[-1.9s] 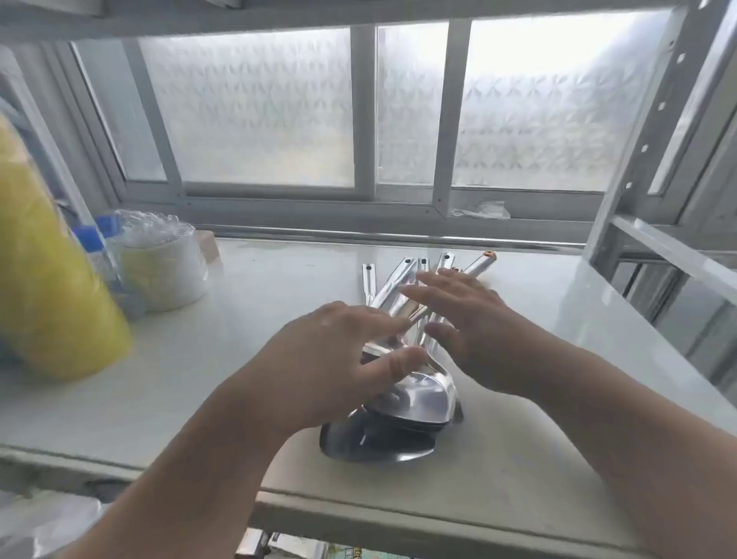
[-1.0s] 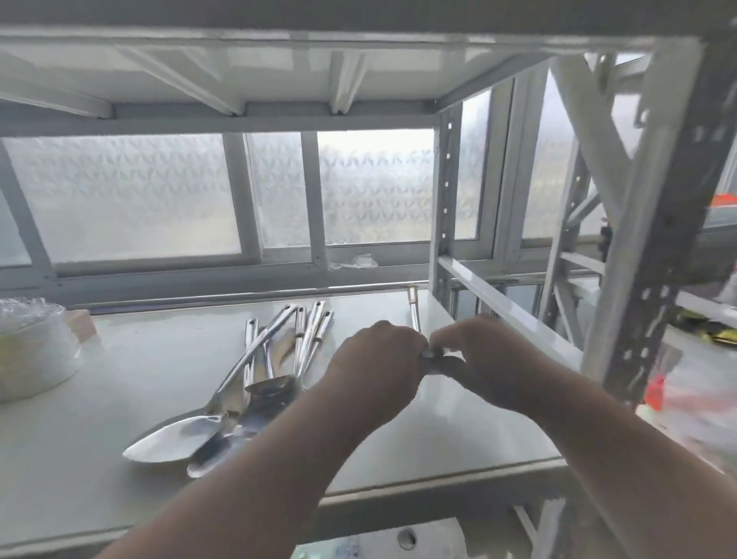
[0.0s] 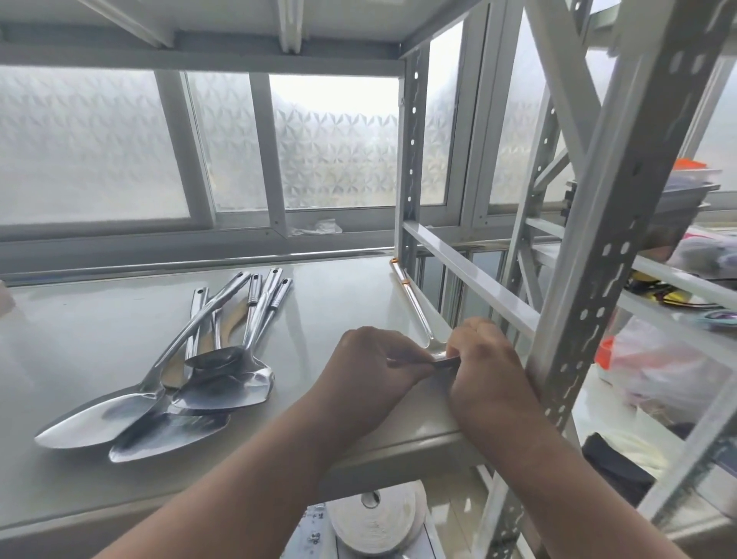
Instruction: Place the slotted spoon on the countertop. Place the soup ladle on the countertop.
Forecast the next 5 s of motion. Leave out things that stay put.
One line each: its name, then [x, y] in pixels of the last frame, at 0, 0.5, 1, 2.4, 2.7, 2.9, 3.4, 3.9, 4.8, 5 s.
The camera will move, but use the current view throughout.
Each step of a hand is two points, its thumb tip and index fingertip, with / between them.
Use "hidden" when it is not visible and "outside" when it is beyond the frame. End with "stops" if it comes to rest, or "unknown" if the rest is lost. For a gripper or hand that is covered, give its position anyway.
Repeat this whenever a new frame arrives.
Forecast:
small steel ladle: [217, 343] [217, 343] [206, 348] [336, 314] [359, 338] [363, 327] [374, 330] [375, 331] [372, 325] [372, 325]
solid steel spatula: [248, 352] [248, 352] [248, 352] [248, 352] [248, 352] [248, 352] [248, 352] [248, 352] [123, 365] [124, 371]
left hand: [433, 366]/[434, 363] [342, 349]/[345, 326] [205, 388]/[215, 358] [313, 296]/[315, 305] [364, 321]/[356, 304] [369, 308]/[355, 281] [376, 310]/[372, 306] [370, 308]/[367, 293] [15, 454]/[39, 412] [33, 452]/[54, 411]
right hand: [472, 367]/[455, 365] [418, 379]/[392, 335] [201, 360]/[208, 350] [366, 347]/[351, 337] [389, 371]/[370, 349] [379, 386]/[370, 363] [383, 386]/[376, 368] [385, 390]/[377, 376] [117, 422]/[84, 429] [130, 421]/[94, 434]

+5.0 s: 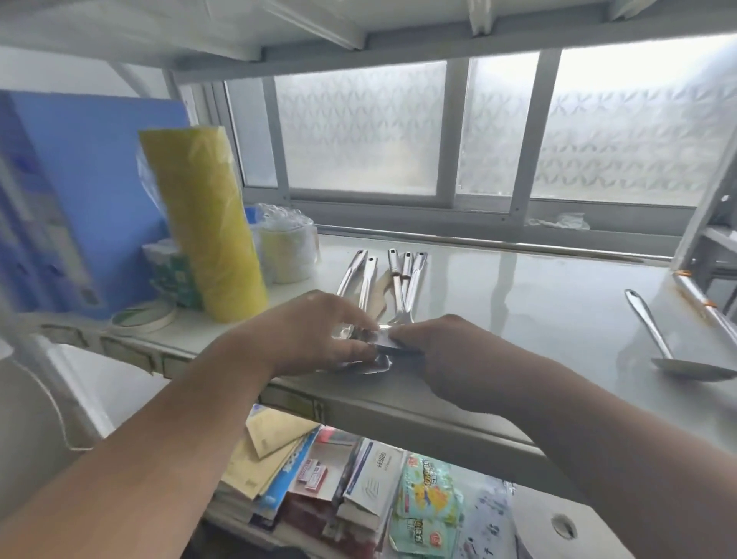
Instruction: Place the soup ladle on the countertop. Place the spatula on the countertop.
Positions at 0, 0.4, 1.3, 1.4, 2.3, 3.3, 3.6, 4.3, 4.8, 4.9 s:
solid steel spatula: [405, 315] [432, 308] [586, 354] [591, 353] [628, 354] [620, 350] stops
solid steel spatula: [342, 290] [342, 290] [342, 290] [342, 290] [342, 290] [342, 290] [342, 290] [342, 290] [290, 300] [293, 289]
slotted steel turner: [398, 302] [398, 302] [398, 302] [398, 302] [398, 302] [398, 302] [398, 302] [377, 294] stops
left hand: [386, 355]/[382, 330] [424, 323]/[430, 317] [602, 403]/[587, 387] [641, 423]/[606, 386] [616, 384]/[605, 366] [547, 373]/[548, 327] [415, 367]/[411, 328] [345, 351]/[333, 308] [249, 325]/[263, 316] [252, 308]/[260, 303]
right hand: [431, 357]/[405, 357] [475, 351]/[425, 324] [682, 428]/[637, 402] [655, 423]/[636, 401] [709, 420]/[696, 406] [618, 398]/[606, 366] [441, 365]/[435, 330] [399, 332]/[376, 332] [379, 331]/[369, 325] [376, 332]/[367, 318]

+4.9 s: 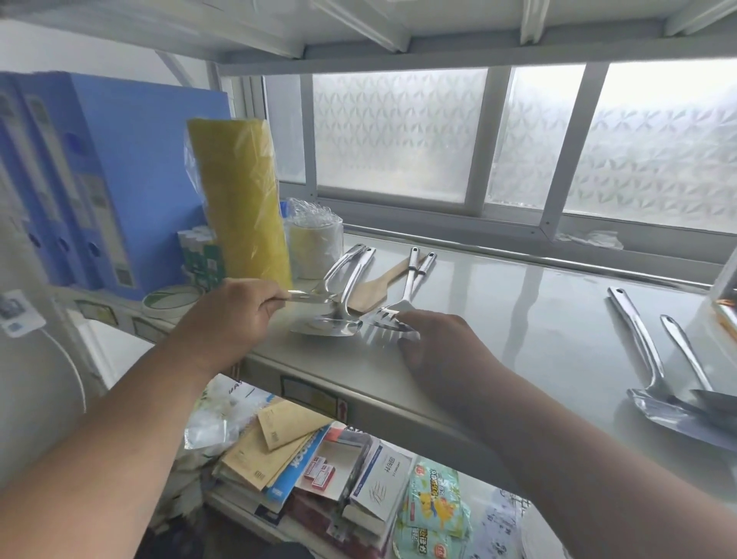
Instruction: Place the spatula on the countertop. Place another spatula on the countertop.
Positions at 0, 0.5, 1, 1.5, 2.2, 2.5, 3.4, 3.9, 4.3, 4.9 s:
solid steel spatula: [325, 286] [426, 273] [559, 333] [568, 352] [573, 361] [572, 359] [568, 344] stops
solid steel spatula: [342, 307] [342, 307] [342, 307] [342, 307] [342, 307] [342, 307] [342, 307] [350, 280] [477, 278] [512, 330]
left hand: [281, 302]/[289, 297] [397, 286]/[389, 280] [533, 356]/[523, 353] [559, 410]/[544, 375] [567, 404]/[554, 381] [570, 402]/[552, 380] [310, 352]/[316, 310] [322, 292]/[317, 283] [450, 293]/[445, 287] [489, 351]/[492, 347]
right hand: [404, 336]/[394, 321] [441, 318]/[442, 279] [588, 377]/[583, 380] [602, 417]/[617, 421] [625, 428]/[624, 424] [618, 424]/[619, 419] [326, 353]/[325, 321] [373, 305]/[353, 295] [498, 306]/[477, 292] [538, 370]/[512, 359]

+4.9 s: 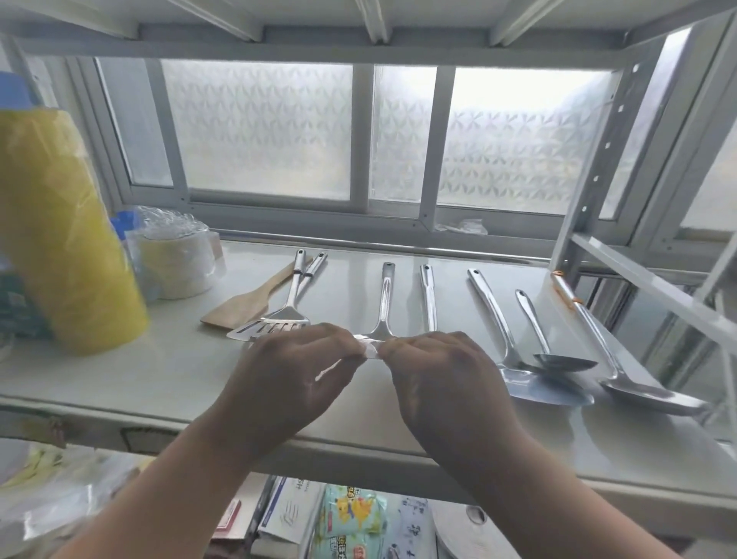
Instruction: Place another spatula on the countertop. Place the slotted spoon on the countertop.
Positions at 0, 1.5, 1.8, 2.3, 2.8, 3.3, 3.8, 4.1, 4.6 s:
solid steel spatula: [382, 327] [415, 331] stops
slotted steel turner: [290, 302] [290, 302] [290, 302] [230, 295] [248, 305] [329, 311] [349, 319] stops
left hand: [357, 354]/[361, 348] [360, 370]/[375, 334] [266, 346]/[271, 313] [218, 340]/[228, 335] [222, 340]/[222, 336] [304, 369]/[314, 312] [339, 362]/[346, 346] [338, 359]/[347, 344] [336, 356]/[346, 338]
right hand: [405, 365]/[383, 357] [400, 387]/[407, 358] [282, 355]/[285, 336] [250, 341]/[220, 336] [271, 336]/[244, 333] [352, 347]/[318, 324] [370, 365]/[377, 376] [378, 365]/[387, 377] [382, 368]/[392, 379]

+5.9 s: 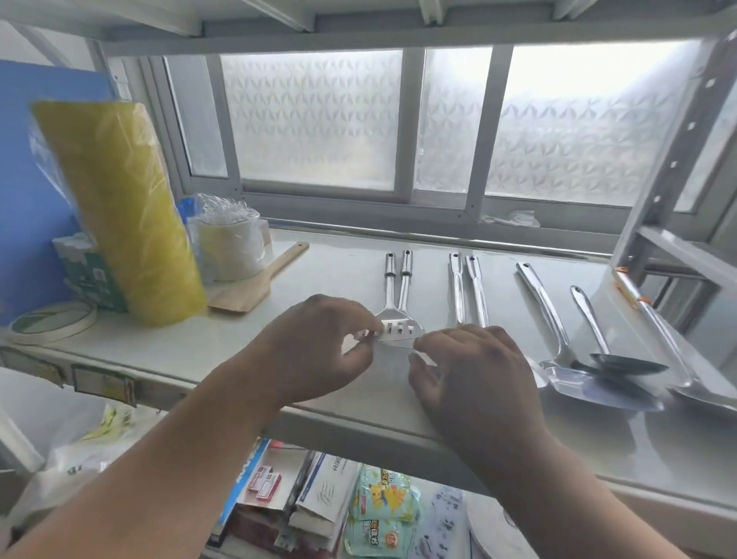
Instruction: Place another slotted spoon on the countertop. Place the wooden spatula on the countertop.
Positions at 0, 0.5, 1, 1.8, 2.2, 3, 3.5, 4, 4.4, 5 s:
solid steel spatula: [564, 348] [564, 348] [564, 348] [564, 348] [564, 348] [564, 348] [564, 343] [488, 332] [459, 321] [459, 321]
solid steel spatula: [483, 320] [483, 320] [483, 320] [483, 320] [483, 320] [483, 320] [498, 341] [436, 326] [476, 296] [476, 296]
solid steel spatula: [461, 319] [461, 319] [461, 319] [461, 319] [461, 319] [461, 319] [461, 324] [398, 313] [379, 302] [379, 302]
slotted steel turner: [402, 307] [402, 307] [402, 307] [402, 307] [402, 307] [402, 307] [402, 307] [348, 299] [325, 295] [325, 295]
slotted steel turner: [389, 304] [390, 311] [393, 305] [393, 305] [393, 305] [393, 305] [393, 305] [335, 299] [314, 294] [314, 294]
wooden spatula: [259, 280] [259, 280] [259, 280] [322, 302] [321, 303] [275, 293] stops
left hand: [370, 338]/[379, 339] [370, 350]/[386, 339] [246, 313]/[244, 314] [306, 339]/[304, 324] [307, 342]/[306, 316] [509, 405]/[525, 306] [504, 389]/[490, 352] [416, 361]/[429, 328] [421, 376]/[409, 314] [629, 381]/[633, 350]
right hand: [419, 361]/[428, 365] [425, 368]/[431, 372] [417, 369]/[426, 363] [424, 367]/[429, 368] [426, 370]/[430, 367] [574, 421]/[590, 319] [600, 407]/[547, 363] [514, 380]/[460, 354] [463, 378]/[451, 335] [716, 433]/[706, 388]

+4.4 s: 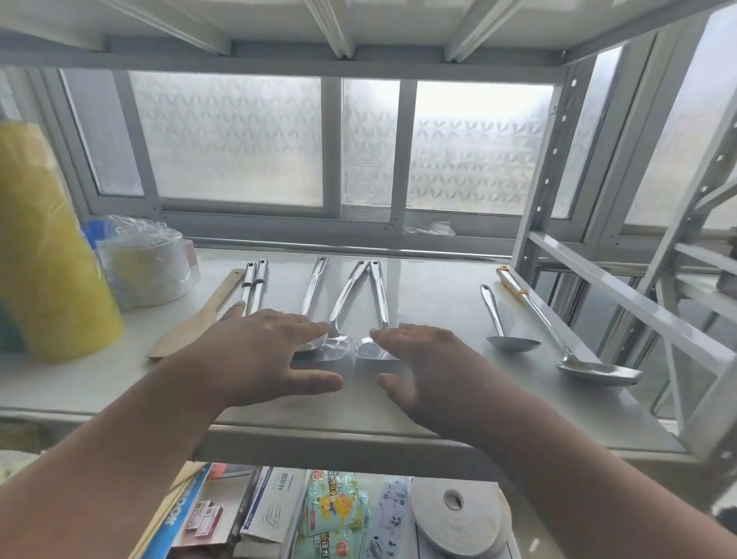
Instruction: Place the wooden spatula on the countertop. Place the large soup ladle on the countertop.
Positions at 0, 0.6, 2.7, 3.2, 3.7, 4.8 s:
large steel ladle with orange-trimmed handle: [550, 330] [550, 330] [507, 217] [580, 217] [552, 266] [554, 296]
left hand: [346, 376]/[338, 322] [518, 359]/[521, 334] [477, 262]/[489, 276] [575, 273]/[570, 293] [556, 297]/[545, 319] [563, 316]/[562, 310]
right hand: [385, 373]/[374, 337] [575, 390]/[569, 357] [505, 311]/[507, 294] [545, 329]/[553, 316] [571, 341]/[571, 353] [582, 352]/[590, 354]

